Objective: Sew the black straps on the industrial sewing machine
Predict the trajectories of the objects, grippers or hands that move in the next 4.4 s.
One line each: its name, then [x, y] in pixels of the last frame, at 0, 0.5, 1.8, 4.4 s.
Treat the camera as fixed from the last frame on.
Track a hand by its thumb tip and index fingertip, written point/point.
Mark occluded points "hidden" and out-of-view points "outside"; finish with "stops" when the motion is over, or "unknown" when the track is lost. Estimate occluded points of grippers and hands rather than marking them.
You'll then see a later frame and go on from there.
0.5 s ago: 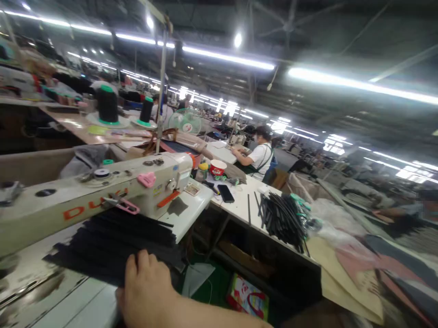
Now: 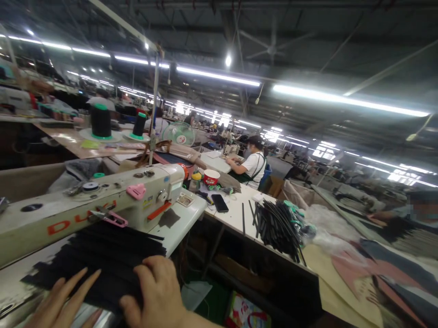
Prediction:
stack of black straps: [103, 262] [121, 267] [123, 245] [96, 265]
right hand: [122, 301]/[134, 270] [173, 267]/[179, 246] [125, 270]/[131, 246] unknown

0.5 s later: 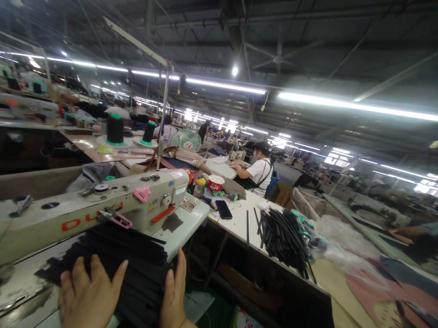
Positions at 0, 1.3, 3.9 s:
stack of black straps: [123, 269] [126, 246] [100, 264]
left hand: [119, 264]/[89, 248] [123, 228]/[110, 226] unknown
right hand: [173, 274]/[181, 251] [127, 272]/[134, 248] unknown

